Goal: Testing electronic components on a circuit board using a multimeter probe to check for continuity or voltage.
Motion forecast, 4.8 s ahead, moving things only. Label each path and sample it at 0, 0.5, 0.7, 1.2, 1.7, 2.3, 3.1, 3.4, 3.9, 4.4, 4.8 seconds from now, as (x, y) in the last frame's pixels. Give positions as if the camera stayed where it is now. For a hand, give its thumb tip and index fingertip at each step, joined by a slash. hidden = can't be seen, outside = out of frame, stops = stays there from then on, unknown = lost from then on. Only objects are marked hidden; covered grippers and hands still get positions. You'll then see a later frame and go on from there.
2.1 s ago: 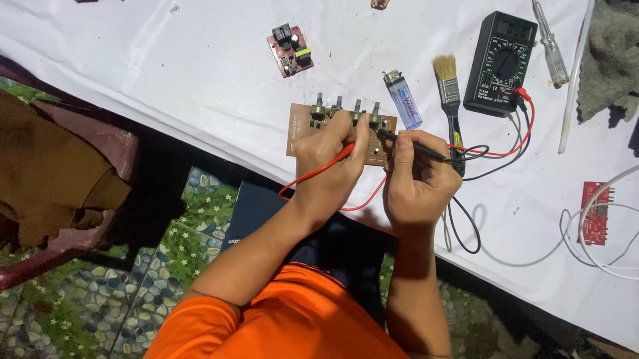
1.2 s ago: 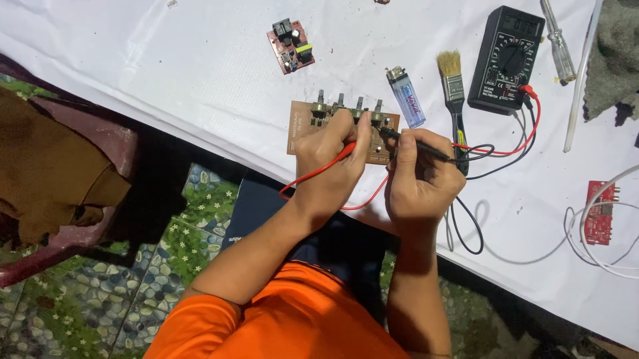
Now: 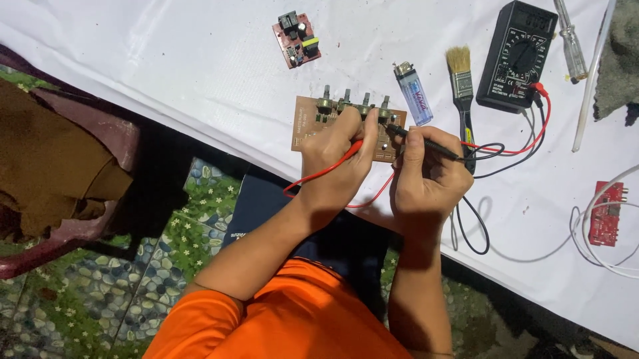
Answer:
red multimeter probe: (355, 147) (354, 147) (355, 147) (354, 147) (358, 147) (353, 153) (353, 152) (354, 149) (355, 110) (345, 120) (336, 143)
black multimeter probe: (426, 143) (425, 142) (425, 142) (427, 143) (432, 146) (430, 147) (428, 146) (427, 146) (428, 144) (427, 150) (425, 160)
left hand: (375, 110)/(354, 150) (373, 109)/(354, 149) (372, 109)/(354, 149) (374, 109)/(353, 149) (377, 113)/(356, 151) (372, 116)/(352, 156) (371, 114)/(351, 154) (375, 110)/(355, 148) (372, 94)/(346, 115) (368, 95)/(339, 123) (355, 115)/(326, 145)
right hand: (420, 132)/(410, 132) (422, 131)/(412, 131) (419, 132)/(410, 132) (421, 133)/(410, 131) (428, 136)/(415, 136) (427, 137)/(413, 138) (423, 136)/(411, 138) (424, 136)/(411, 138) (420, 135)/(413, 138) (420, 140)/(413, 145) (418, 149)/(413, 152)

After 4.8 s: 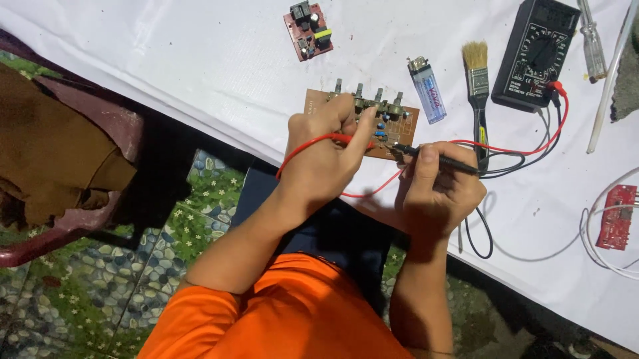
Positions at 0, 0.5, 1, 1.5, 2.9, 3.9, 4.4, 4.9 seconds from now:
red multimeter probe: (348, 140) (347, 146) (346, 146) (345, 147) (335, 149) stops
black multimeter probe: (438, 159) (432, 160) (433, 159) (433, 160) (423, 159) (421, 159) (414, 157) (411, 156)
left hand: (369, 111)/(338, 141) (372, 114)/(347, 151) (369, 114)/(344, 151) (368, 115)/(345, 152) (354, 116)/(330, 155) stops
right hand: (432, 148)/(426, 150) (426, 148)/(416, 151) (428, 146)/(417, 150) (426, 147)/(415, 151) (418, 143)/(411, 146) (421, 143)/(412, 145) (401, 142)/(396, 143) (403, 141)/(399, 144)

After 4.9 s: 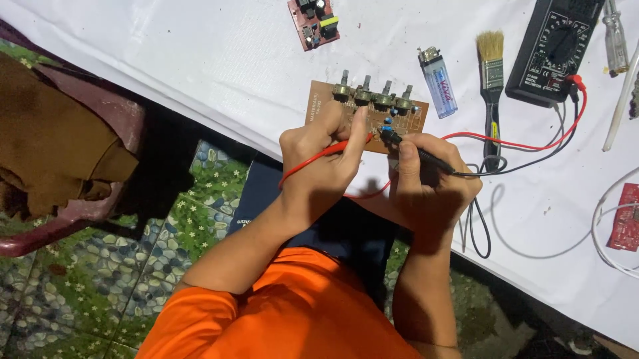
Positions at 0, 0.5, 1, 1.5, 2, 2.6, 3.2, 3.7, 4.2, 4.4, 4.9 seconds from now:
red multimeter probe: (341, 146) (338, 148) (338, 147) (340, 150) (344, 150) (347, 154) (335, 146) (346, 142) (348, 136) (350, 134) (353, 126)
black multimeter probe: (420, 154) (418, 155) (419, 153) (422, 153) (421, 152) (421, 153) (432, 152) (440, 142) (425, 99) (425, 91) (424, 83)
left hand: (362, 109)/(338, 150) (358, 112)/(334, 153) (357, 109)/(335, 152) (360, 113)/(336, 154) (365, 108)/(343, 153) (366, 114)/(343, 160) (355, 103)/(334, 152) (367, 103)/(343, 147) (367, 101)/(346, 138) (371, 99)/(351, 129) (370, 97)/(357, 126)
right hand: (412, 137)/(407, 140) (405, 140)/(403, 143) (408, 138)/(403, 141) (416, 136)/(410, 139) (417, 135)/(411, 140) (415, 135)/(410, 140) (432, 136)/(423, 139) (430, 128)/(419, 133) (406, 93)/(410, 100) (409, 87)/(412, 95) (408, 78)/(409, 89)

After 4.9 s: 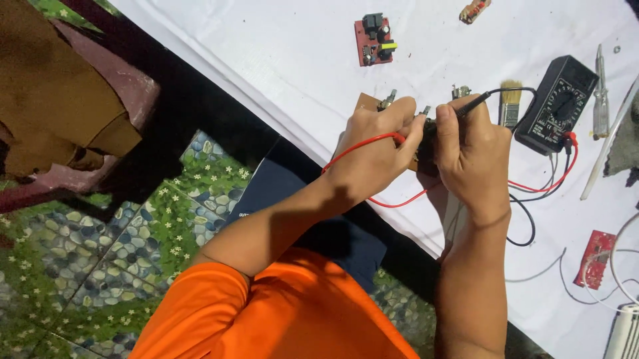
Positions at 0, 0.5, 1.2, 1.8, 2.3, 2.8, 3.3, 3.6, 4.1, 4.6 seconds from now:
red multimeter probe: (399, 138) (398, 137) (396, 139) (396, 140) (373, 128) (376, 131) (376, 130) (365, 135) (360, 139) (360, 138)
black multimeter probe: (460, 113) (460, 112) (457, 112) (457, 113) (467, 117) (454, 140) (449, 158) (434, 163) stops
left hand: (421, 114)/(402, 138) (419, 112)/(400, 138) (419, 115)/(406, 140) (417, 114)/(402, 138) (395, 99)/(372, 129) (399, 102)/(379, 133) (397, 102)/(374, 133) (389, 105)/(365, 138) (381, 111)/(359, 145) (383, 110)/(360, 144)
right hand: (449, 105)/(445, 116) (445, 107)/(443, 112) (443, 108)/(440, 116) (441, 105)/(439, 116) (446, 109)/(440, 122) (440, 129)/(435, 137) (435, 143)/(432, 144) (424, 148)/(418, 152) (423, 146)/(416, 151) (422, 143)/(417, 148)

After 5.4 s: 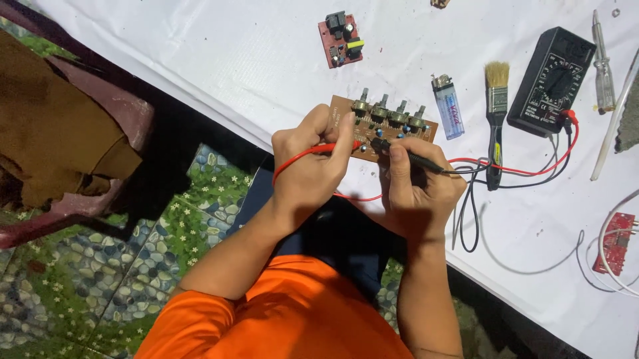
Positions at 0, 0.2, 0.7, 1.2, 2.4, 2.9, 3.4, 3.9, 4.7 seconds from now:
red multimeter probe: (329, 148) (329, 152) (320, 158) (317, 163) (329, 169) stops
left hand: (349, 115)/(332, 152) (348, 117)/(329, 156) (337, 126)/(320, 165) (333, 133)/(319, 172) (344, 139)/(331, 176) (342, 140)/(330, 176) (338, 136)/(325, 174) (341, 137)/(328, 175) (339, 139)/(327, 179)
right hand: (394, 141)/(389, 146) (402, 141)/(393, 146) (399, 146)/(392, 148) (399, 149)/(391, 149) (400, 154)/(393, 155) (400, 151)/(393, 152) (394, 152)/(389, 153) (404, 149)/(395, 149) (401, 149)/(395, 149)

